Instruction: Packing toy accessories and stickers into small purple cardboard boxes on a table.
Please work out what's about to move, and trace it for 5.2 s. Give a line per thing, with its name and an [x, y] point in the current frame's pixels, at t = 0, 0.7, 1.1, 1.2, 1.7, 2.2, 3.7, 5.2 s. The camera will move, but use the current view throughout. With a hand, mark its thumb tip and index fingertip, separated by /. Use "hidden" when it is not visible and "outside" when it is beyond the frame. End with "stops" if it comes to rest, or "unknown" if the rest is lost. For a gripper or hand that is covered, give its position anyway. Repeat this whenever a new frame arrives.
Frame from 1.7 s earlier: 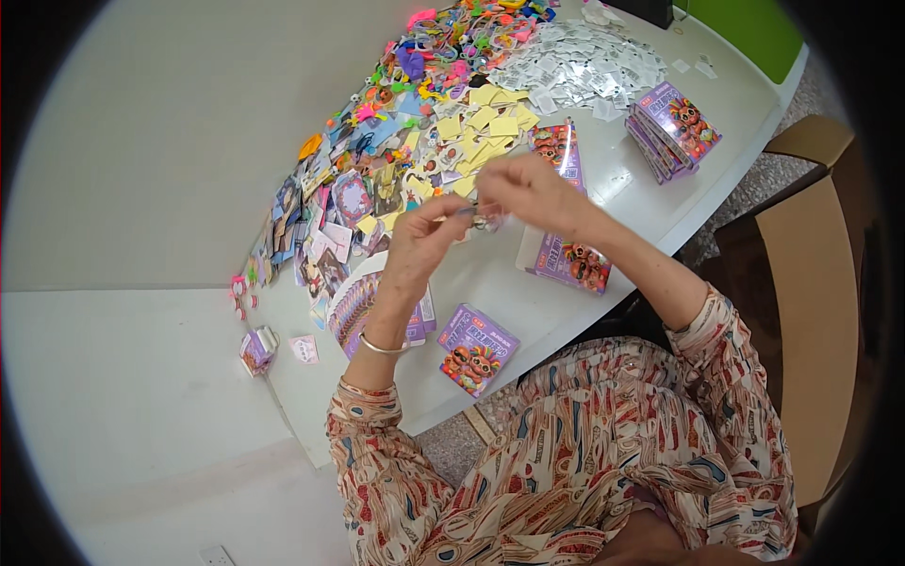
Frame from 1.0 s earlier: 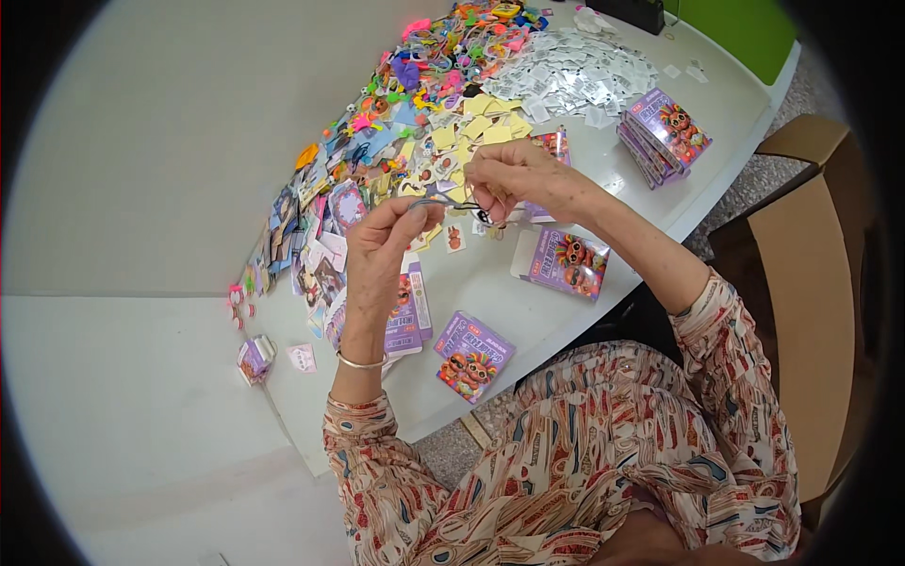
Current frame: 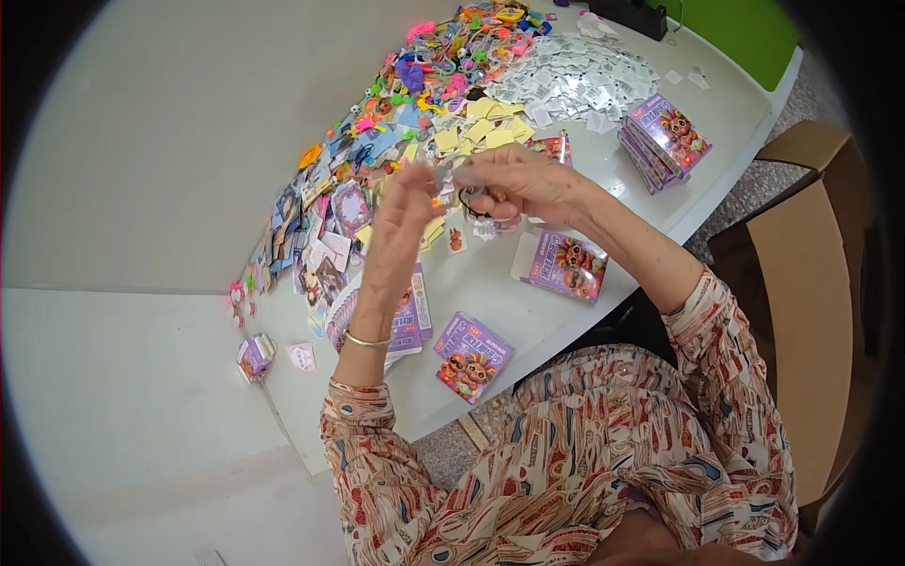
black cord with charm: [474, 200] [447, 216] [465, 228] [462, 232] [463, 230] [469, 228] [468, 229] [475, 206]
gray cord with charm: [458, 174] [497, 200] [494, 234] [488, 239] [484, 266] [518, 246] [486, 246] [483, 227]
left hand: [431, 195]/[426, 166] [434, 231]/[450, 236] [447, 239]/[461, 240] [444, 239]/[457, 239] [442, 218]/[455, 223] [450, 227]/[456, 226] [450, 225]/[458, 219] [469, 214]/[460, 186]
right hand: [458, 174]/[460, 194] [514, 164]/[517, 157] [476, 220]/[457, 206] [478, 229]/[465, 226] [469, 240]/[463, 237] [471, 219]/[483, 236] [464, 211]/[458, 218] [468, 185]/[467, 202]

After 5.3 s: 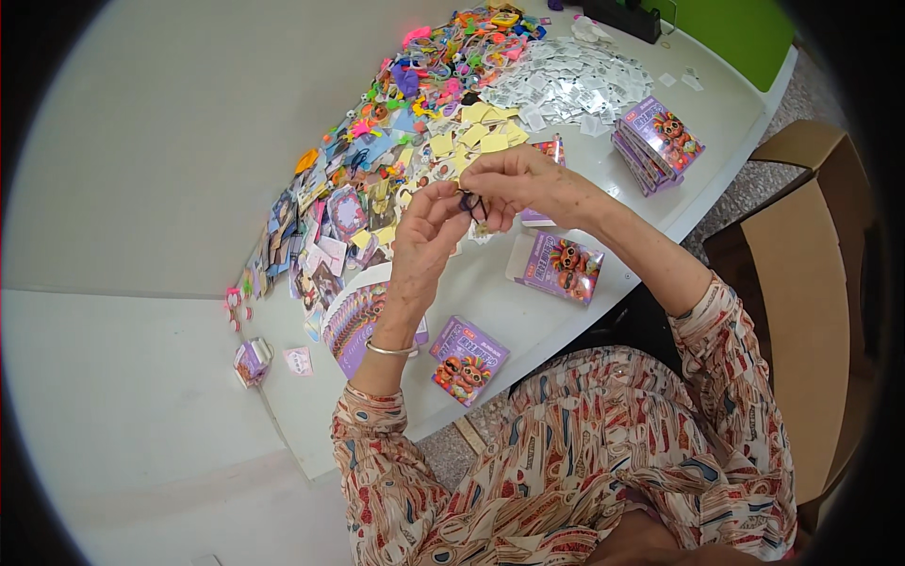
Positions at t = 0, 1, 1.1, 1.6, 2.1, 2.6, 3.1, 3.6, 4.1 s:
black cord with charm: [472, 205] [488, 192] [489, 192] [476, 204] [478, 215] [512, 224] [517, 221] [499, 245] [531, 257]
gray cord with charm: [479, 226] [489, 217] [491, 220] [482, 224] [471, 239] [462, 252] hidden hidden hidden
purple cardboard box: [561, 266] [561, 266] [561, 266] [561, 266] [561, 266] [561, 266] [561, 266] [559, 266] [579, 280]
left hand: [468, 216]/[459, 189] [481, 225]/[484, 208] [485, 227]/[487, 213] [493, 233]/[489, 241] [492, 234]/[487, 249] [464, 239]/[461, 233] [508, 226]/[517, 216] [490, 249]/[491, 239] [518, 270]/[526, 249]
right hand: [468, 184]/[467, 200] [486, 185]/[482, 179] [486, 187]/[482, 180] [477, 201]/[473, 198] [483, 222]/[476, 210] [503, 221]/[499, 216] [549, 239]/[554, 201] [568, 303]/[574, 244] [577, 311]/[589, 246]

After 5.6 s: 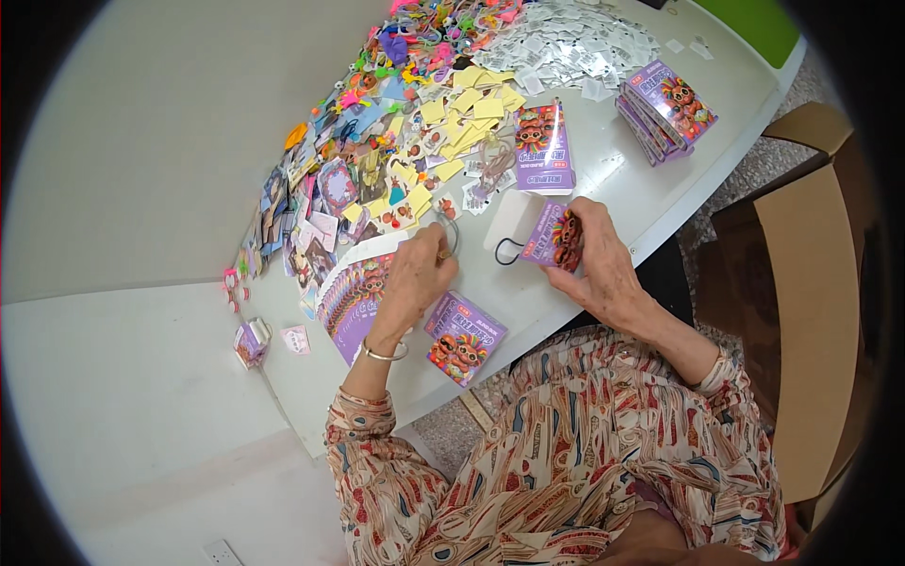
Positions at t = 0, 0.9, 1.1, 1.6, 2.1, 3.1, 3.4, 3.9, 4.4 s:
black cord with charm: [508, 250] [514, 232] [515, 228] [525, 254] hidden hidden hidden hidden hidden
gray cord with charm: [447, 233] [503, 218] [526, 204] [537, 224] hidden hidden hidden hidden hidden
purple cardboard box: [553, 236] [532, 239] [549, 222] [546, 236] [568, 260] [556, 238] [551, 241] [566, 239] [563, 224]
cartoon picture card: [337, 184] [337, 184] [337, 184] [331, 180] [320, 192] [523, 227] [529, 225] hidden hidden
left hand: [453, 259]/[439, 248] [487, 248]/[494, 220] [400, 200]/[402, 190] [353, 185]/[329, 202] [307, 198]/[306, 202] [492, 228]/[493, 207] [505, 222]/[508, 202] [548, 238]/[552, 214] [531, 247]/[513, 206]
right hand: [554, 264]/[569, 206] [540, 270]/[549, 208] [543, 259]/[564, 197] [540, 274]/[555, 202] [548, 298]/[576, 218] [554, 271]/[573, 203] [552, 274]/[570, 205] [555, 266]/[577, 205] [552, 255]/[571, 181]

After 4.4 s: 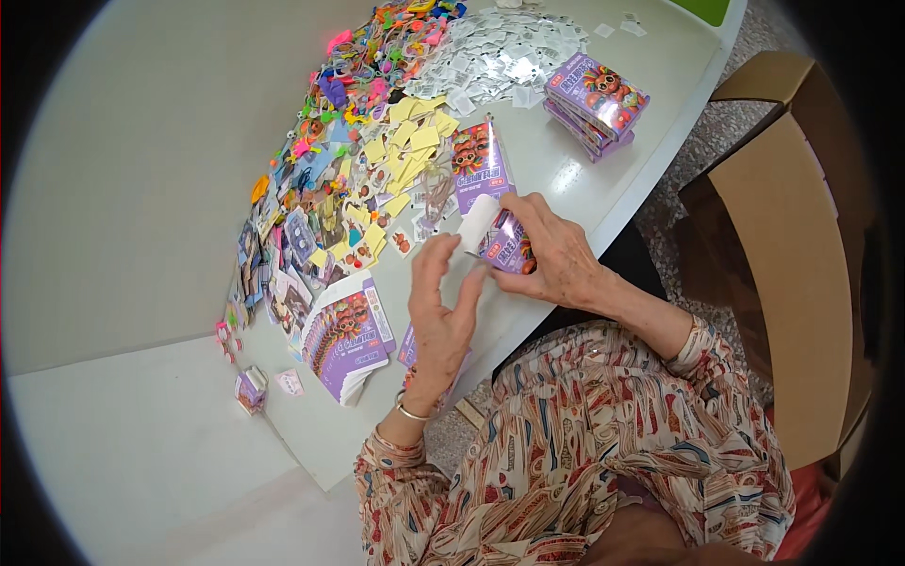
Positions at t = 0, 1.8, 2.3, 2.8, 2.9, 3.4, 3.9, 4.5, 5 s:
gray cord with charm: hidden hidden [398, 254] [398, 254] [398, 254] [398, 254] [398, 254] [398, 254] [416, 271]
purple cardboard box: [506, 242] [467, 240] [445, 218] [541, 225] [541, 234] [537, 249] [505, 252] [516, 249] [483, 263]
left hand: [479, 270]/[454, 234] [384, 297]/[379, 293] [395, 293]/[380, 275] [435, 272]/[414, 252] [452, 266]/[422, 236] [449, 248]/[448, 235] [463, 250]/[462, 239] [412, 277]/[387, 263] [424, 272]/[413, 263]
right hand: [503, 273]/[507, 198] [523, 249]/[463, 216] [489, 217]/[434, 203] [568, 258]/[535, 194] [566, 267]/[539, 202] [555, 283]/[540, 221] [522, 286]/[510, 223] [533, 278]/[522, 216] [508, 295]/[493, 244]

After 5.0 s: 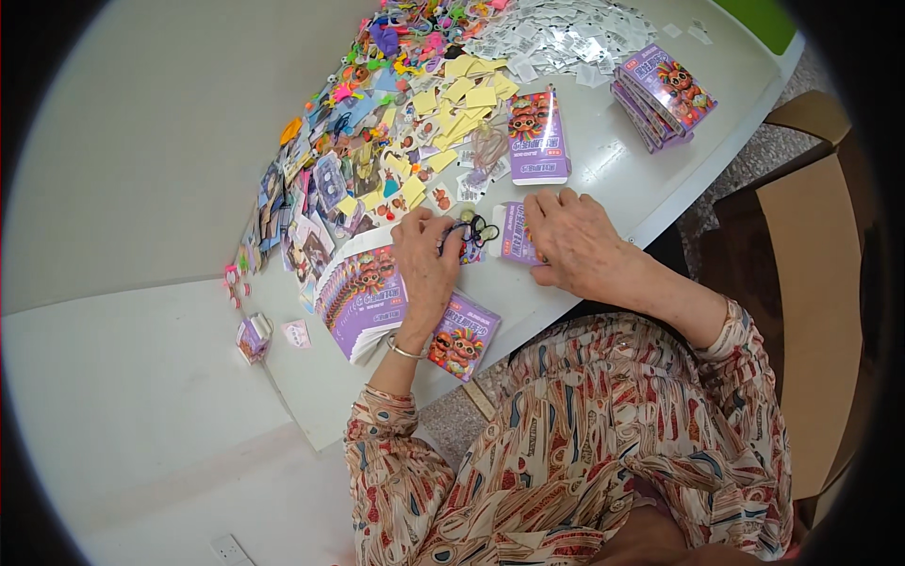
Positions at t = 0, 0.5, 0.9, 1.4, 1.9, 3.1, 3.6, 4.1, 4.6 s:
gray cord with charm: [455, 231] [466, 224] [476, 217] hidden hidden hidden hidden hidden hidden
purple cardboard box: [526, 233] [520, 233] [531, 227] [514, 233] [515, 235] [522, 220] [530, 228] [541, 213] [546, 213]
cartoon picture card: [468, 249] [468, 249] [468, 249] [464, 242] [459, 244] [499, 202] hidden hidden hidden
left hand: [459, 234]/[449, 222] [488, 231]/[488, 209] [428, 234]/[409, 217] [454, 252]/[437, 233] [436, 233]/[427, 218] [461, 219]/[458, 209] [500, 233]/[498, 215] [520, 219]/[517, 200] [527, 230]/[520, 202]
right hand: [546, 271]/[540, 215] [531, 268]/[527, 196] [543, 264]/[540, 192] [537, 261]/[528, 214] [524, 268]/[514, 204] [520, 255]/[529, 175] [523, 258]/[522, 184] [530, 239]/[541, 166] [531, 244]/[548, 159]

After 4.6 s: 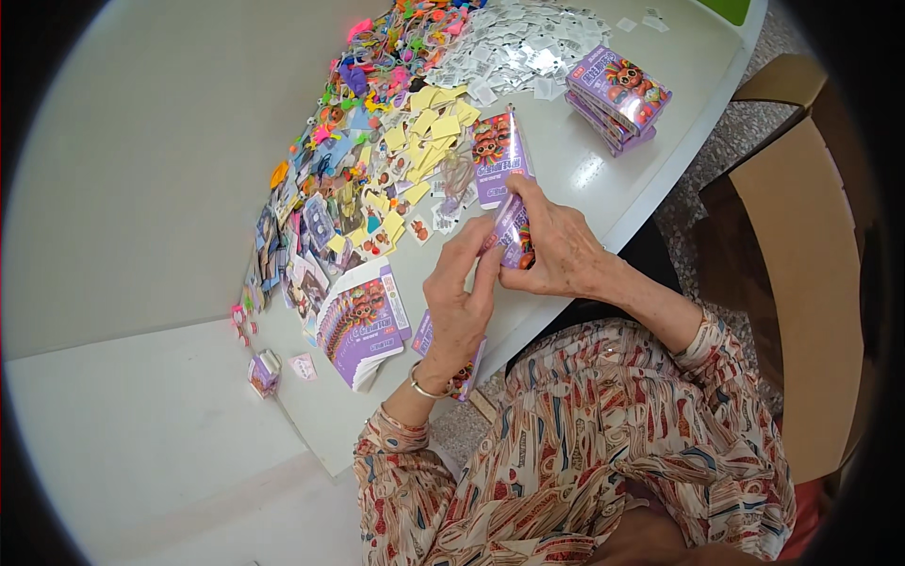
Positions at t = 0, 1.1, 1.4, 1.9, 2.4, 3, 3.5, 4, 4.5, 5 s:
purple cardboard box: [512, 233] [513, 246] [527, 250] [552, 225] [589, 232] stops
stack of closed purple boxes: [451, 357] [451, 357] [451, 357] [451, 357] [441, 340] [460, 322] [568, 185] [576, 180] stops
purple cardboard box: [499, 156] [499, 156] [499, 156] [499, 156] [499, 156] [499, 156] [499, 156] [501, 151] [494, 298] [512, 289]
left hand: [496, 251]/[487, 226] [492, 254]/[484, 226] [497, 258]/[499, 242] [484, 285]/[457, 241] [461, 352]/[409, 306] [467, 325]/[421, 298] [576, 203]/[515, 160] [516, 205]/[501, 162] [438, 286]/[441, 275] [444, 223]/[432, 209]
right hand: [505, 264]/[511, 180] [514, 274]/[509, 201] [521, 272]/[520, 200] [545, 243]/[553, 171] [506, 333]/[497, 275] [487, 337]/[483, 295] [605, 200]/[616, 162] [573, 272]/[569, 212] [502, 332]/[512, 243] [514, 316]/[520, 248]

